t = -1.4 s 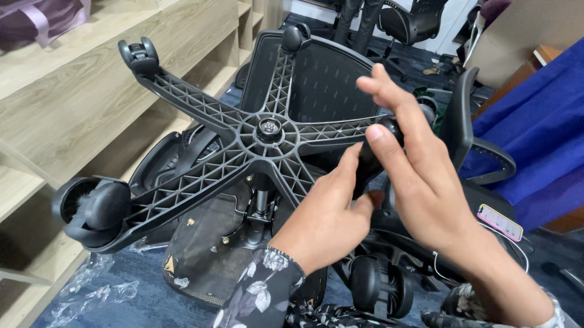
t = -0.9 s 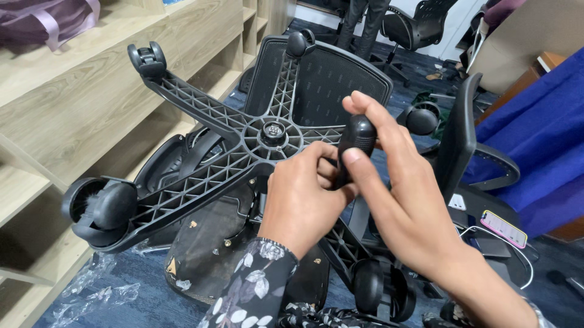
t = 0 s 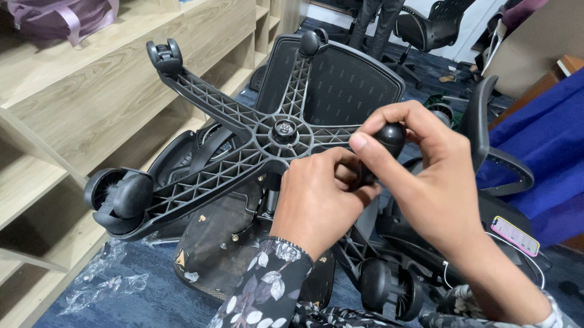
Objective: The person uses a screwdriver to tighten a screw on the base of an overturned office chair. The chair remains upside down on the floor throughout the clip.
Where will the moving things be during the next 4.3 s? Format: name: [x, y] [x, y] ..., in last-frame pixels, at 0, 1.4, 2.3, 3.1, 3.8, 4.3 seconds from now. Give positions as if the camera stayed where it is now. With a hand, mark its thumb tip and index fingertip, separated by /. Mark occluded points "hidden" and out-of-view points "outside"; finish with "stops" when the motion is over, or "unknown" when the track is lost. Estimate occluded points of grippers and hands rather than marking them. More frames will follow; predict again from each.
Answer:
black-handled screwdriver: [376, 157] [374, 169] [366, 167] [364, 149] [372, 149] [382, 159]
left hand: [372, 193]/[354, 181] [378, 198]/[361, 183] [384, 201]/[364, 139] [367, 181]/[354, 131] [371, 182]/[359, 166] [380, 198]/[379, 158]
right hand: [358, 141]/[366, 132] [375, 145]/[378, 121] [373, 145]/[360, 127] [357, 154]/[356, 125] [370, 130]/[375, 98] [383, 139]/[381, 95]

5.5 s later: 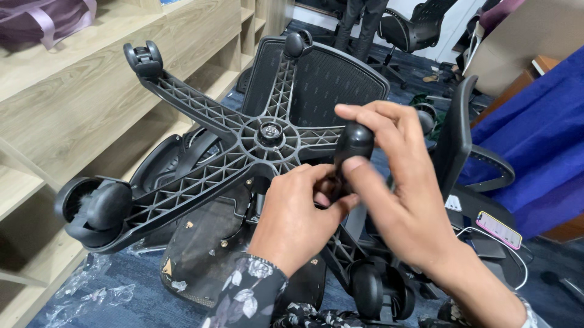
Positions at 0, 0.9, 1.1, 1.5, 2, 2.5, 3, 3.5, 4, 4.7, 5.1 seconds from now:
black-handled screwdriver: [350, 155] [373, 168] [366, 154] [367, 158] [361, 153] [369, 160] [371, 158] [381, 152] [384, 161] [392, 155] [389, 168]
left hand: [351, 202]/[338, 181] [368, 197]/[357, 170] [354, 182]/[359, 147] [366, 189]/[355, 173] [359, 193]/[358, 167] [370, 199]/[350, 171] [371, 189]/[362, 164] [374, 188]/[362, 163] [372, 198]/[372, 174] [353, 220]/[357, 172] [352, 229]/[339, 191]
right hand: [355, 162]/[342, 112] [372, 141]/[383, 118] [382, 131]/[378, 102] [381, 124]/[386, 107] [377, 137]/[366, 102] [381, 141]/[373, 112] [388, 141]/[383, 118] [408, 134]/[395, 107] [401, 141]/[398, 119] [395, 158]/[438, 114] [413, 142]/[425, 108]

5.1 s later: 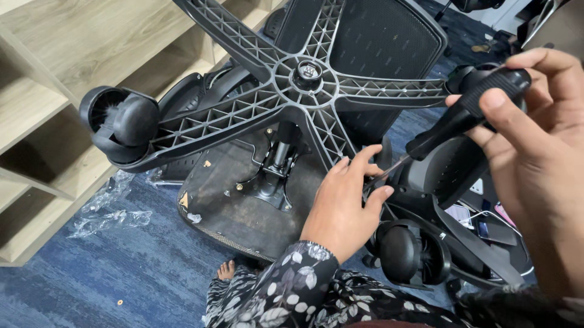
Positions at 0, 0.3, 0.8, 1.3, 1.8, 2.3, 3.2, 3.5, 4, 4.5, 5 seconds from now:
black-handled screwdriver: [447, 126] [444, 116] [441, 116] stops
left hand: [384, 190]/[377, 147] [381, 187]/[379, 169] [374, 181]/[375, 173] [374, 180]/[375, 171] [374, 180]/[376, 173] stops
right hand: [488, 97]/[516, 55] [499, 96]/[520, 47] [505, 88]/[512, 44] [493, 88]/[496, 42] [487, 92]/[483, 39] [492, 84]/[495, 62] [504, 92]/[478, 53] [498, 88]/[484, 45] [491, 84]/[474, 42] [473, 89]/[472, 39] [482, 88]/[478, 53]

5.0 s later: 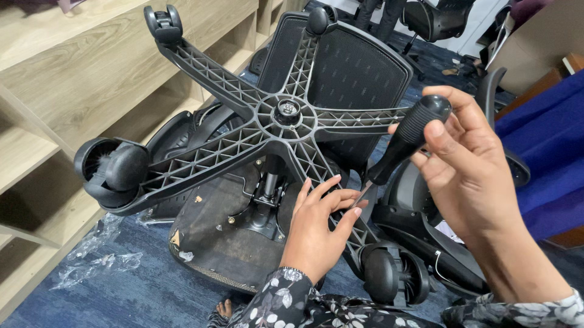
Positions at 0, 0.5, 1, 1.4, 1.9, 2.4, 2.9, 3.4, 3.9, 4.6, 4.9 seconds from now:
right hand: [432, 122]/[426, 92] [418, 134]/[433, 92] [427, 138]/[437, 93] [438, 131]/[430, 85] [429, 138]/[435, 83] [431, 141]/[440, 87] [435, 131]/[434, 85] [433, 133]/[436, 97] [431, 137]/[433, 101] [463, 118]/[440, 100] [427, 144]/[427, 102]

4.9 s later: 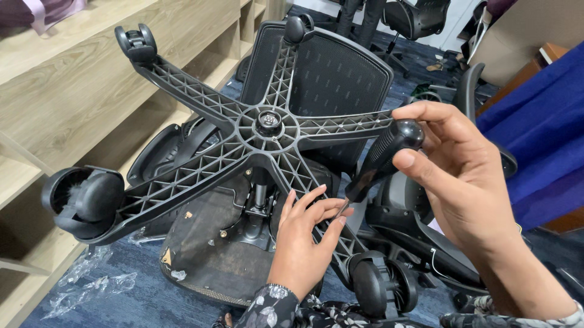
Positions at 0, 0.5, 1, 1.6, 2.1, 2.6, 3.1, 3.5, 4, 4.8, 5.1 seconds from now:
black-handled screwdriver: [378, 164] [379, 165] [376, 156] [379, 156] [378, 162] [377, 166] [371, 163] [376, 164] [375, 165] [363, 161] [371, 169]
right hand: [402, 155]/[400, 112] [400, 152]/[410, 107] [413, 131]/[392, 96] [419, 137]/[410, 96] [412, 142]/[401, 105] [396, 166]/[402, 115] [400, 158]/[396, 107] [404, 155]/[408, 114] [402, 142]/[412, 108] [396, 155]/[392, 110] [383, 169]/[402, 118]

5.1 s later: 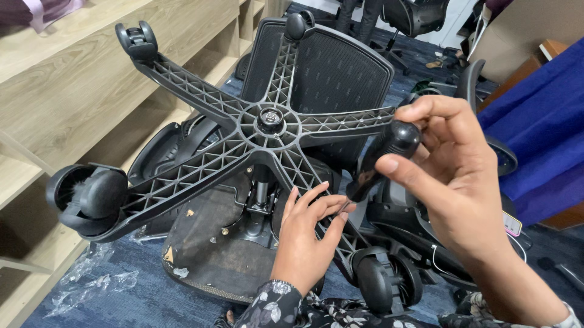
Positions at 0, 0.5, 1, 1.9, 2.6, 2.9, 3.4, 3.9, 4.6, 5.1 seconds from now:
black-handled screwdriver: [374, 164] [380, 159] [375, 160] [375, 152] [371, 161] [371, 156] [372, 158] [374, 159] [378, 151] [367, 153]
right hand: [386, 163]/[406, 113] [391, 145]/[402, 107] [391, 148]/[404, 112] [411, 137]/[406, 104] [384, 154]/[399, 110] [411, 145]/[397, 107] [404, 149]/[395, 111] [389, 146]/[398, 116] [419, 132]/[409, 103] [400, 143]/[409, 115]

